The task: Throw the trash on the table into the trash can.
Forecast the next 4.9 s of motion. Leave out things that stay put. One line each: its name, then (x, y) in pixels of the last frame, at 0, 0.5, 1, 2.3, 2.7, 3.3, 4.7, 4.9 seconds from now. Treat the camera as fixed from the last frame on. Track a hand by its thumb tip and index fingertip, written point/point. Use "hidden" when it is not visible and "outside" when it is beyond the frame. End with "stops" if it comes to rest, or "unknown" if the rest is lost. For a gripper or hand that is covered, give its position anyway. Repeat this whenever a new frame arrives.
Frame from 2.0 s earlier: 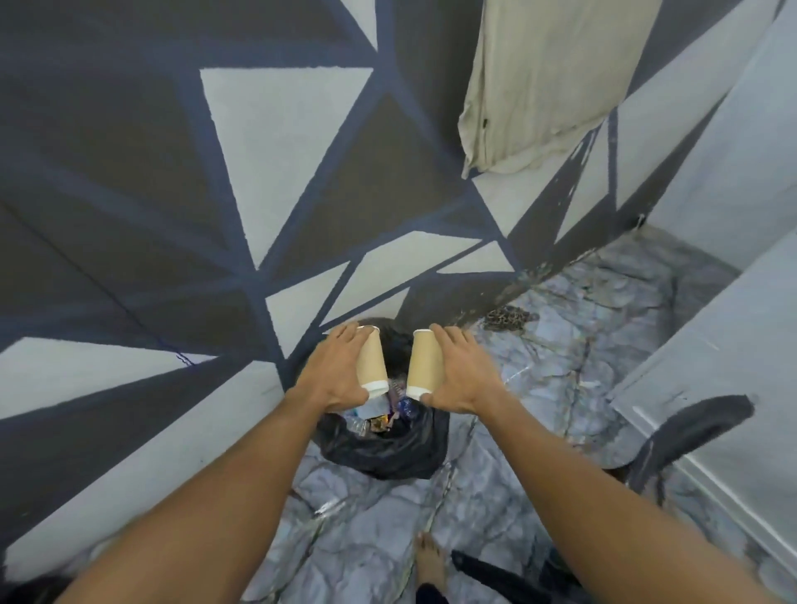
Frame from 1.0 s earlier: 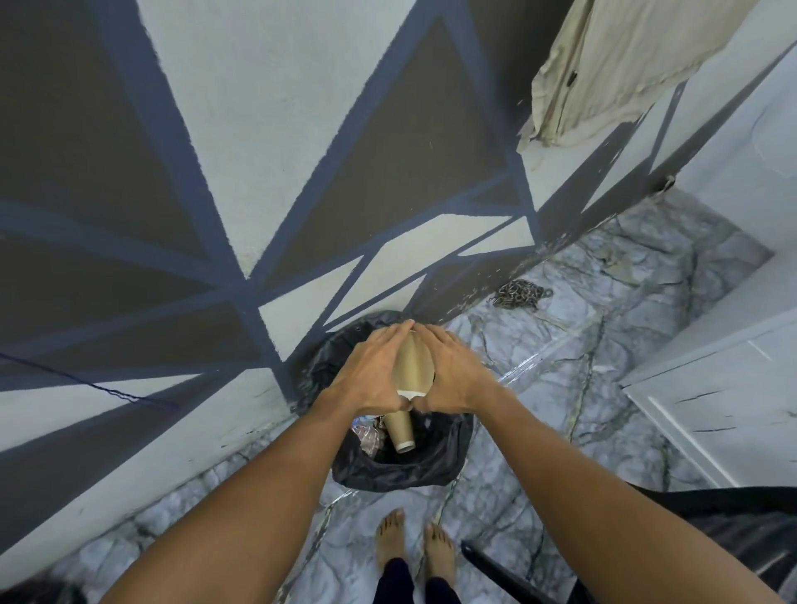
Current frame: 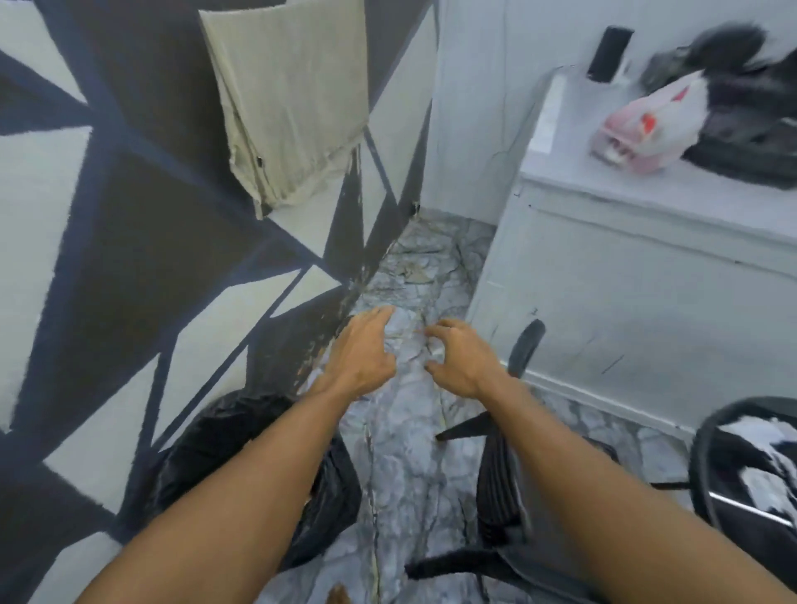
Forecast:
brown paper cup: hidden outside outside outside outside (395, 432) (201, 449) (206, 466)
drink can: hidden outside outside outside outside (453, 390) (244, 453) (249, 464)
left hand: (391, 354)/(387, 307) outside outside outside outside (408, 457)/(363, 406) (194, 449)/(168, 431) (207, 453)/(181, 427)
right hand: (425, 364)/(427, 333) outside outside outside outside (443, 429)/(446, 340) (222, 435)/(232, 372) (254, 422)/(254, 399)

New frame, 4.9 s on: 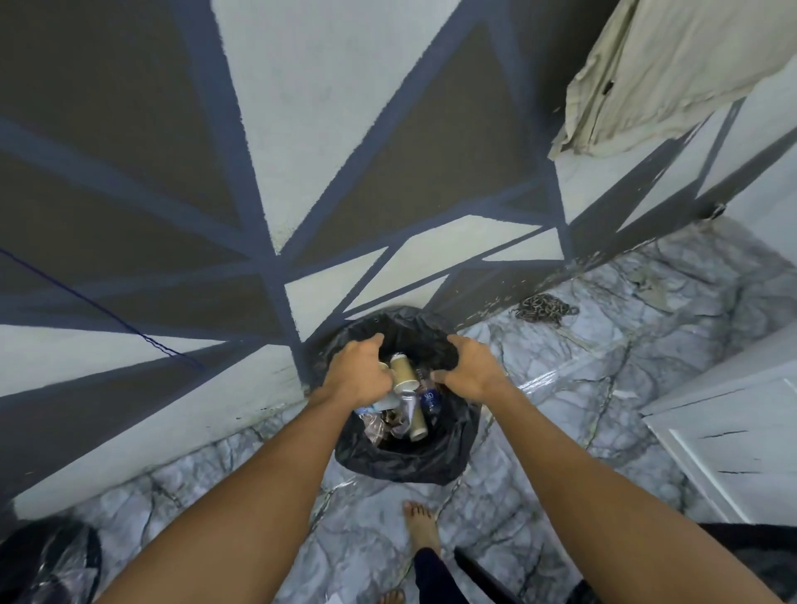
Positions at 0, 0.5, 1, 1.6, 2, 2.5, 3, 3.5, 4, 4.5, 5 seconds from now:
wad of white tissue scraps: outside outside outside outside outside outside outside outside outside outside (581, 561)
left hand: (386, 373)/(378, 332) (572, 474)/(577, 404) outside outside outside outside outside outside outside outside (541, 565)/(540, 599)
right hand: (434, 374)/(444, 349) (627, 505)/(643, 458) outside outside outside outside outside outside outside outside (608, 602)/(602, 544)

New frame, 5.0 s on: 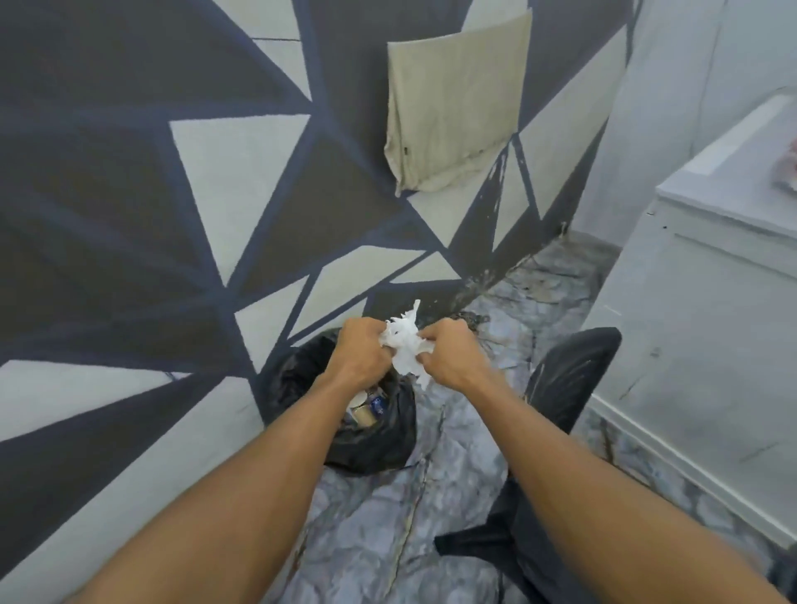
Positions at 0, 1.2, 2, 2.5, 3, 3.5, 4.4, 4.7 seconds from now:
wad of white tissue scraps: (406, 342) (351, 377) (359, 408) stops
left hand: (387, 350)/(384, 358) (333, 357)/(338, 356) (326, 360)/(331, 352) (415, 349)/(431, 327) outside outside outside outside
right hand: (422, 357)/(419, 337) (354, 356)/(348, 353) (360, 363)/(361, 356) (439, 347)/(441, 329) outside outside outside outside

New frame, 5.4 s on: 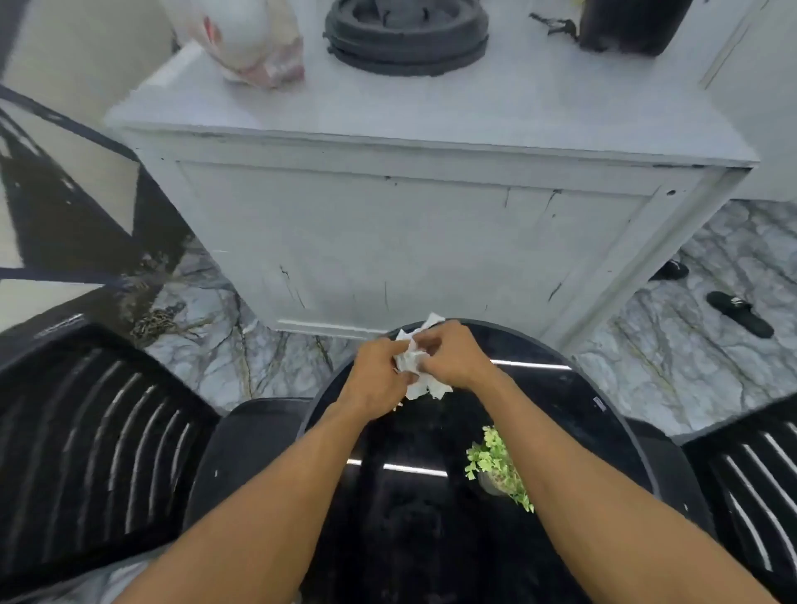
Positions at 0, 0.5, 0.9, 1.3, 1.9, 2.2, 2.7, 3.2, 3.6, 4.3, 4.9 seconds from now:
bunch of white tissue pieces: (418, 361) (79, 410) outside outside outside outside outside stops
left hand: (415, 380)/(419, 353) outside outside outside outside outside outside outside unknown
right hand: (422, 363)/(409, 356) outside outside outside outside outside outside outside unknown

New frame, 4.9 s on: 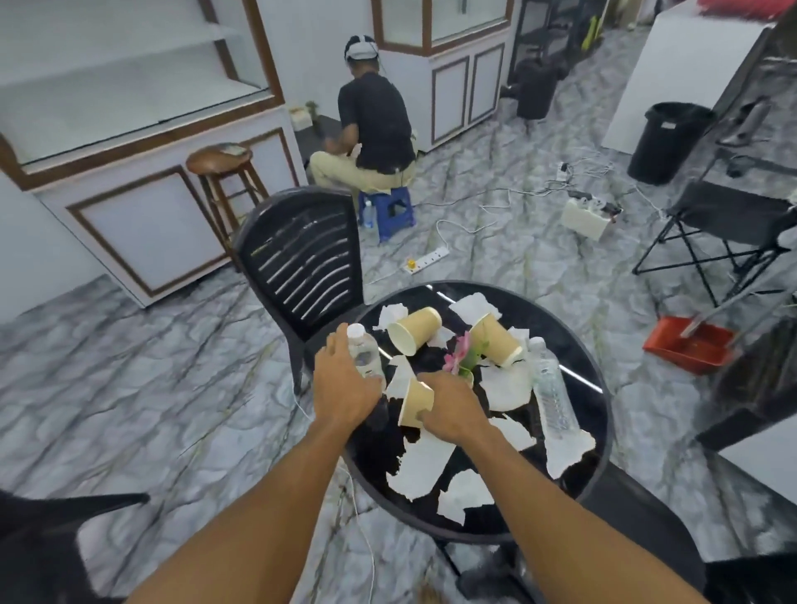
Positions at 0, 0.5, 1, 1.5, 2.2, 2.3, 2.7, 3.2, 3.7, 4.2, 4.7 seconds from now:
clear plastic water bottle: (365, 357) (367, 353) (418, 325) outside hidden hidden hidden hidden hidden hidden hidden
brown paper cup: (417, 403) (402, 418) (457, 374) outside hidden hidden hidden outside stops
left hand: (380, 377)/(352, 332) (383, 367)/(366, 343) (435, 343)/(412, 292) outside unknown
right hand: (420, 415)/(419, 376) (411, 426)/(403, 378) (446, 409)/(467, 349) outside unknown

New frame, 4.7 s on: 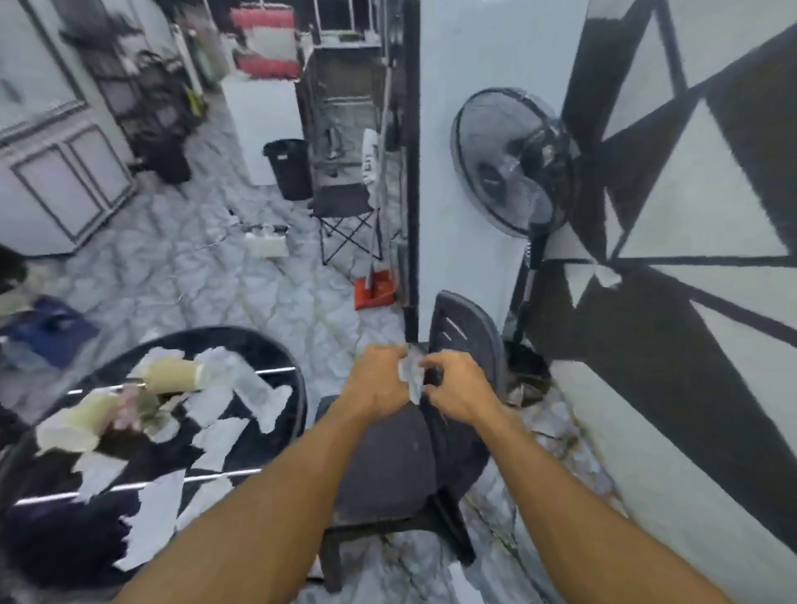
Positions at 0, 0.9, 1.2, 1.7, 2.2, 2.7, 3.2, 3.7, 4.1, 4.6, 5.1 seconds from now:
clear plastic water bottle: (247, 384) (229, 367) (239, 377) (240, 339) (314, 295) (675, 434) outside outside outside outside hidden
brown paper cup: (173, 375) (173, 375) (190, 367) (191, 343) (286, 311) (618, 396) outside outside outside outside hidden
left hand: (408, 385)/(406, 361) (203, 372)/(176, 351) (209, 363)/(162, 343) (203, 347)/(166, 321) (293, 331)/(266, 275) (617, 434)/(627, 350) outside outside outside outside outside
right hand: (426, 390)/(418, 367) (225, 378)/(234, 363) (219, 383)/(236, 356) (228, 342)/(237, 327) (293, 310)/(307, 288) (646, 425)/(682, 421) outside outside outside outside outside

